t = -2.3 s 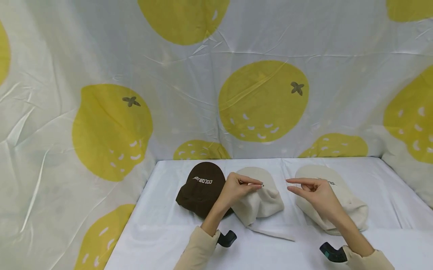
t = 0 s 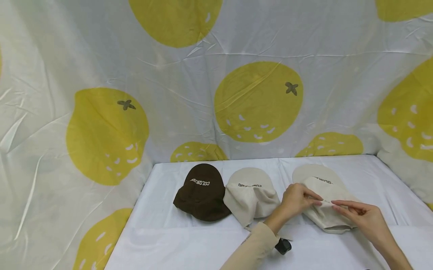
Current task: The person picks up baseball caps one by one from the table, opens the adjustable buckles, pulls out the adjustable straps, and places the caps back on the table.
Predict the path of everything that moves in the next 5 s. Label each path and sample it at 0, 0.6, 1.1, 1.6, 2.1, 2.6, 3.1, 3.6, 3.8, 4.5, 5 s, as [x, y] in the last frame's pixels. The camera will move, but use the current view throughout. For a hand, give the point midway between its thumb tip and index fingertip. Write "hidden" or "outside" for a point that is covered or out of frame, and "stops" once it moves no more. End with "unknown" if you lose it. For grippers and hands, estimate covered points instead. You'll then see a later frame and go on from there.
cream baseball cap: [326, 200] [327, 200] [327, 200] [327, 200] [329, 202] [329, 211] [329, 224] [319, 235] [313, 237] [284, 237] [267, 234]
left hand: [319, 203] [318, 203] [318, 203] [319, 202] [321, 200] [322, 198] [317, 201] [306, 208] [299, 210] [270, 209] [251, 203]
right hand: [333, 207] [332, 207] [333, 207] [333, 207] [337, 205] [339, 202] [337, 204] [327, 210] [322, 213] [290, 211] [275, 208]

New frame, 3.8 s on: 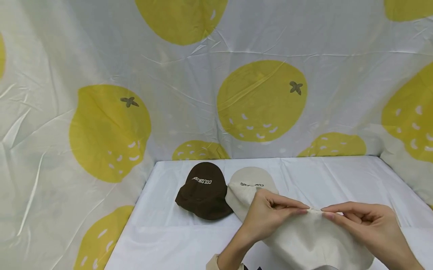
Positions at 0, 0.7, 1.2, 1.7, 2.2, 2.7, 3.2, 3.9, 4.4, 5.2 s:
cream baseball cap: [318, 238] [289, 237] [272, 233] [262, 227] [253, 220] [246, 213] [241, 209] [241, 210] [238, 215] [244, 214]
left hand: [303, 211] [274, 209] [255, 202] [238, 192] [225, 186] [214, 182] [205, 178] [206, 180] [216, 189] [219, 194]
right hand: [326, 214] [294, 212] [278, 207] [280, 207] [284, 211] [290, 218] [288, 229] [290, 229] [295, 224] [288, 208]

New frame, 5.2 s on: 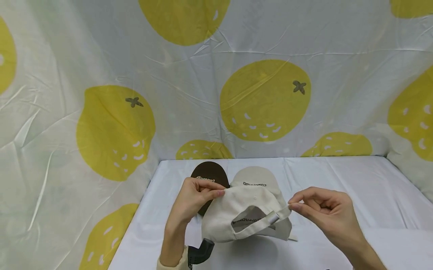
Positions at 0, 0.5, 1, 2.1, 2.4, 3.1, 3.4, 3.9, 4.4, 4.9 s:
left hand: [221, 193] [230, 196] [270, 217] [263, 204] [261, 203] [258, 208] [261, 214] [263, 216] [266, 220] [267, 220]
right hand: [289, 207] [284, 208] [278, 213] [268, 212] [266, 211] stops

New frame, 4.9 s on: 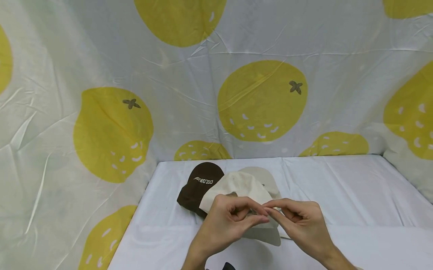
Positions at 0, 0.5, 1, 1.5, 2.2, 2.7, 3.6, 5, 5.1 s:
cream baseball cap: [242, 208] [242, 208] [243, 207] [244, 208] [242, 206] [243, 205] [245, 204] [254, 203] [254, 203]
left hand: [264, 219] [263, 218] [247, 209] [237, 199] [218, 192] [219, 192] [219, 190] [252, 193] [253, 192]
right hand: [261, 211] [262, 211] [261, 214] [262, 215] [262, 212] [263, 210] [265, 206] [276, 189] [277, 189]

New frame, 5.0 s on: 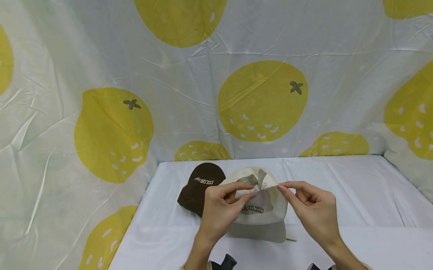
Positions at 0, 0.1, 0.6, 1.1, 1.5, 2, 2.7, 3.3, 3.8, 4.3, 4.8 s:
left hand: [251, 194] [253, 194] [252, 189] [249, 186] [252, 188] [259, 194] [262, 197] [258, 199] [247, 202] [233, 201] [231, 204]
right hand: [276, 190] [276, 190] [275, 191] [272, 193] [270, 194] [271, 194] [278, 195] [283, 191] [285, 187] [284, 187] [281, 191]

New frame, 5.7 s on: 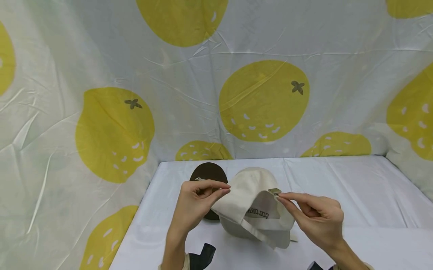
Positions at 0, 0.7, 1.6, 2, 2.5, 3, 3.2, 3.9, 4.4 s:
cream baseball cap: [254, 207] [250, 208] [247, 211] [249, 213] [253, 218] [264, 228] [266, 230] [269, 232] [271, 232]
left hand: [224, 193] [222, 184] [228, 185] [232, 186] [237, 188] [245, 195] [248, 199] [253, 202] [257, 202]
right hand: [278, 201] [275, 214] [272, 235] [271, 245] [266, 229] [266, 200] [266, 202] [267, 204] [270, 204]

